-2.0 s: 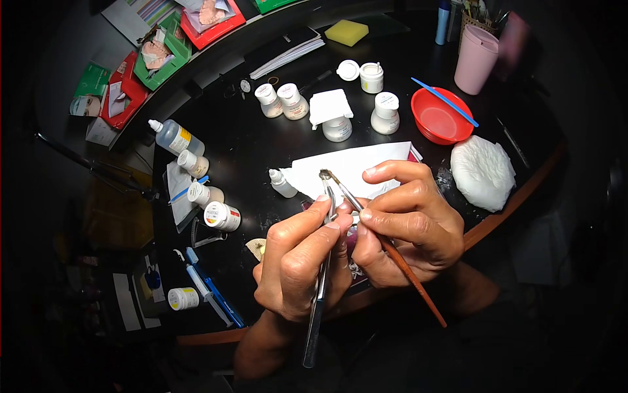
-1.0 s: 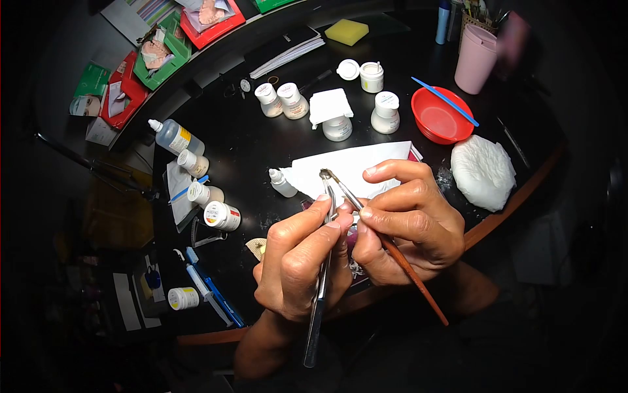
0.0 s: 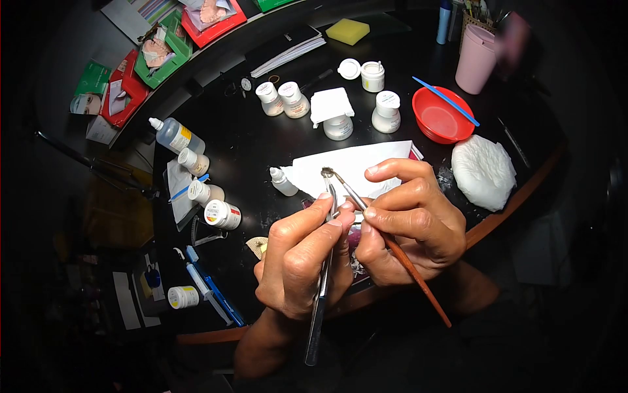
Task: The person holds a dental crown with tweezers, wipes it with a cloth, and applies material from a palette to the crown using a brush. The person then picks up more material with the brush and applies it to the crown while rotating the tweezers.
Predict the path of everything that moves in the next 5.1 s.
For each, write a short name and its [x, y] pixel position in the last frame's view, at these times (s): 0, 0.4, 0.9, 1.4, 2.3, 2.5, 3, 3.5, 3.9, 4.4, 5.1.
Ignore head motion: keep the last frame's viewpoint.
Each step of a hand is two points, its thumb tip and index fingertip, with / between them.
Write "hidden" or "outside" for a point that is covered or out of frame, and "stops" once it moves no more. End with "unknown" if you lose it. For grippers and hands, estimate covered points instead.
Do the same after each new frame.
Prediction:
metal tweezers: [324, 273] [322, 272] [265, 198] [273, 191] [255, 174] [258, 172] [236, 180] [251, 174] [249, 177] [253, 179] [271, 191]
small dental crown: [327, 172] [327, 172] [348, 164] [347, 182] [310, 145] [317, 144] [303, 154] [304, 162] [306, 163] [317, 155] [338, 196]
wooden-handled brush: [394, 248] [397, 248] [514, 184] [534, 212] [442, 258] [429, 278] [381, 267] [378, 265] [378, 265] [402, 268] [431, 257]
left hand: [351, 217]/[336, 213] [350, 215]/[332, 213] [296, 186]/[267, 176] [274, 196]/[264, 146] [251, 179]/[255, 149] [252, 176]/[261, 155] [256, 183]/[247, 157] [272, 183]/[256, 150] [278, 188]/[258, 154] [262, 180]/[245, 149] [277, 208]/[262, 141]
right hand: [369, 221]/[371, 215] [372, 222]/[376, 217] [491, 166]/[496, 162] [520, 195]/[519, 188] [410, 247]/[412, 242] [401, 267]/[400, 264] [355, 256]/[347, 253] [354, 253]/[345, 251] [353, 255]/[344, 251] [377, 262]/[371, 256] [379, 237]/[388, 219]

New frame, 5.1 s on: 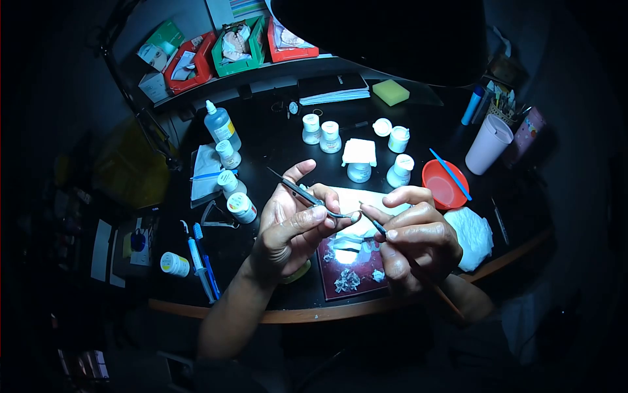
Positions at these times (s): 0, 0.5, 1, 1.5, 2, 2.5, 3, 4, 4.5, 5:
small dental crown: [355, 216] [355, 220] [355, 225] stops
wooden-handled brush: [410, 263] [409, 271] [400, 272] stops
left hand: [314, 210]/[313, 161] [319, 214]/[322, 164] stops
right hand: [379, 245]/[390, 231] [376, 251]/[389, 247] [377, 246]/[381, 249] [372, 252]/[378, 252] [374, 254]/[380, 254] [375, 257]/[380, 257] stops

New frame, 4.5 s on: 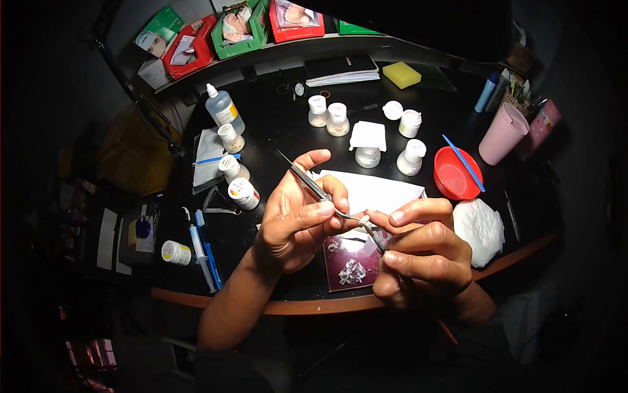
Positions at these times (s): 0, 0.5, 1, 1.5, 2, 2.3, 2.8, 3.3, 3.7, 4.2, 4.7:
metal tweezers: [316, 188] [316, 187] [315, 189] [314, 190] [281, 165] [281, 165] [288, 173] [294, 180] [298, 185] [298, 190] [298, 197]
small dental crown: [364, 221] [363, 222] [362, 226] [360, 227] [328, 171] [328, 166] [347, 191] [355, 197] [360, 194] stops
wooden-handled brush: [406, 278] [407, 277] [412, 279] [409, 276] [429, 212] [377, 249] [395, 234] [400, 223] stops
flat white tissue sheet: [372, 195] [372, 195] [372, 195] [372, 195] [372, 195] [372, 195] [363, 195] [369, 189] [367, 185] stops
left hand: [325, 207]/[328, 150] [324, 206]/[326, 150] [322, 211]/[328, 151] [322, 211]/[330, 151] [290, 176]/[294, 137] [287, 172]/[287, 140] [320, 189]/[297, 144] [336, 198]/[310, 151] [341, 200]/[315, 156] [343, 203]/[325, 169] [345, 206]/[330, 181]
right hand: [379, 259]/[385, 254] [380, 257]/[388, 253] [381, 262]/[392, 259] [377, 261]/[388, 257] [395, 185]/[393, 181] [361, 239]/[359, 228] [366, 212]/[377, 210] [371, 196]/[385, 197] [373, 194]/[385, 195] [371, 198]/[382, 199] [371, 200]/[382, 200]

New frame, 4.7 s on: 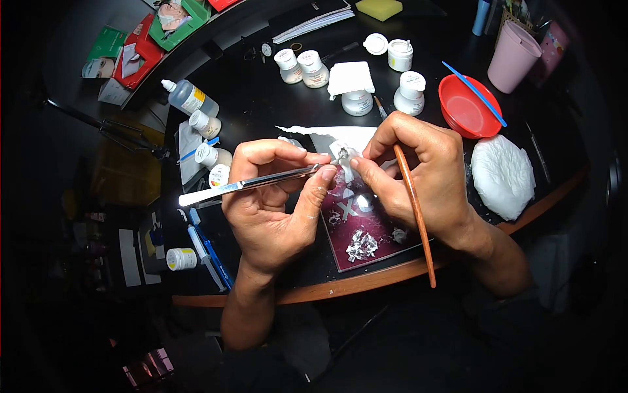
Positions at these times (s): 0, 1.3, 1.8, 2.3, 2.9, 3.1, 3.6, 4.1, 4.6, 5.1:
metal tweezers: [261, 181] [262, 191] [251, 186] [260, 156] [252, 156] [259, 155] [262, 155] [237, 141] [245, 146] [257, 145]
small dental crown: [343, 154] [343, 152] [336, 137] [341, 146] [328, 157] [338, 159] [339, 157] [300, 120] [301, 137] [304, 145]
wooden-handled brush: [410, 187] [412, 182] [481, 148] [528, 123] [545, 223] [386, 292] [458, 200] [428, 211] [393, 223] [384, 228]
flat white tissue sheet: [349, 140] [346, 143] [368, 149] stops
left hand: [327, 176]/[297, 150] [326, 178]/[294, 158] [306, 168]/[267, 136] [294, 158]/[245, 114] [268, 174]/[244, 105] [280, 172]/[251, 105] [278, 169]/[250, 103] [244, 150]/[238, 108] [247, 153]/[246, 119] [259, 163]/[246, 123]
right hand: [362, 159]/[376, 157] [364, 157]/[384, 154] [445, 94]/[432, 91] [506, 119]/[507, 117] [524, 207]/[529, 199] [371, 273]/[353, 278] [430, 205]/[423, 174] [388, 211]/[382, 201] [359, 223]/[355, 220] [355, 226]/[344, 222]

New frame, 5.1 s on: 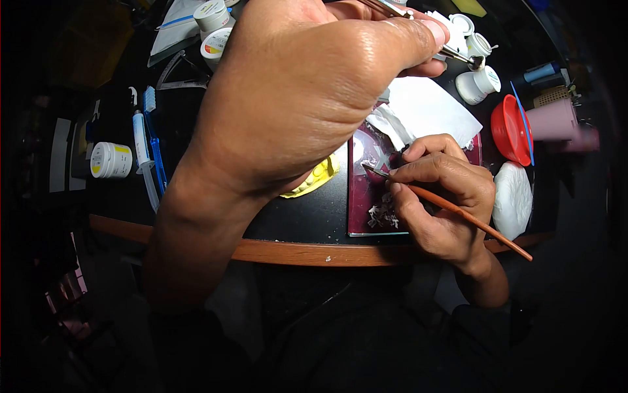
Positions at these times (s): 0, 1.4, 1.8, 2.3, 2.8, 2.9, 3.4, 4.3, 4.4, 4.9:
metal tweezers: [388, 9] [428, 24] [437, 28] [436, 28] [437, 29] [436, 30] [435, 30] [442, 31] stops
small dental crown: [477, 63] [498, 143] [502, 145] [501, 143] [498, 143] [497, 143] [498, 144] [507, 139] stops
wooden-handled brush: [447, 205] [554, 261] [554, 267] [558, 270] [552, 263] [553, 264] [547, 263] [551, 266] stops
left hand: [407, 28]/outside [480, 87]/outside [483, 92]/outside [479, 88]/outside [479, 88]/outside [479, 85]/outside [479, 86]/outside [491, 80]/outside stops
right hand: [403, 186]/[398, 177] [525, 234]/[562, 214] [523, 233]/[564, 223] [524, 262]/[563, 222] [514, 237]/[560, 216] [516, 237]/[561, 218] [516, 227]/[554, 222] [517, 232]/[554, 218] [519, 242]/[553, 217] [525, 248]/[555, 217]

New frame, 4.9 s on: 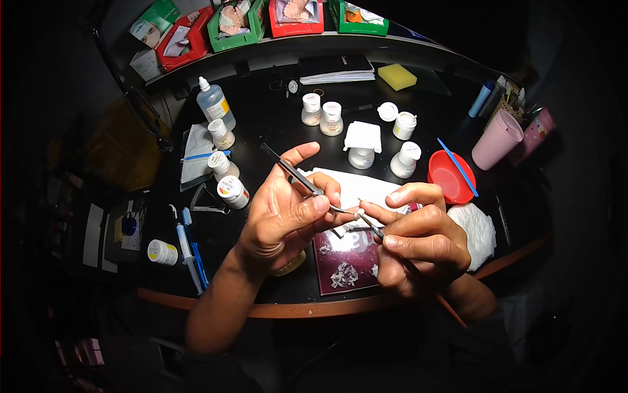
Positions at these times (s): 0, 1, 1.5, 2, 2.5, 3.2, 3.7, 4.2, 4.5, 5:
metal tweezers: [305, 182] [300, 262] [309, 257] [329, 266] [330, 269] [333, 268] [340, 263] [344, 262] stops
small dental crown: [358, 213] [342, 185] [331, 181] [338, 185] [343, 188] [341, 187] [348, 183] stops
wooden-handled brush: [409, 265] [406, 244] [391, 273] [403, 248] [400, 246] [402, 247] [404, 245] [402, 242] stops
left hand: [318, 200]/[317, 144] [348, 219]/[314, 191] [343, 216]/[298, 182] [354, 225]/[329, 204] [357, 230]/[341, 208] [356, 236]/[333, 212] [359, 231]/[336, 205] stops
right hand: [368, 263]/[387, 240] [374, 221]/[385, 214] [363, 256]/[372, 251] [367, 223]/[382, 220] [366, 221]/[377, 221] [365, 221]/[379, 221] [373, 219]/[381, 218] [365, 214]/[379, 219] [364, 214]/[377, 218] [364, 216]/[374, 216]

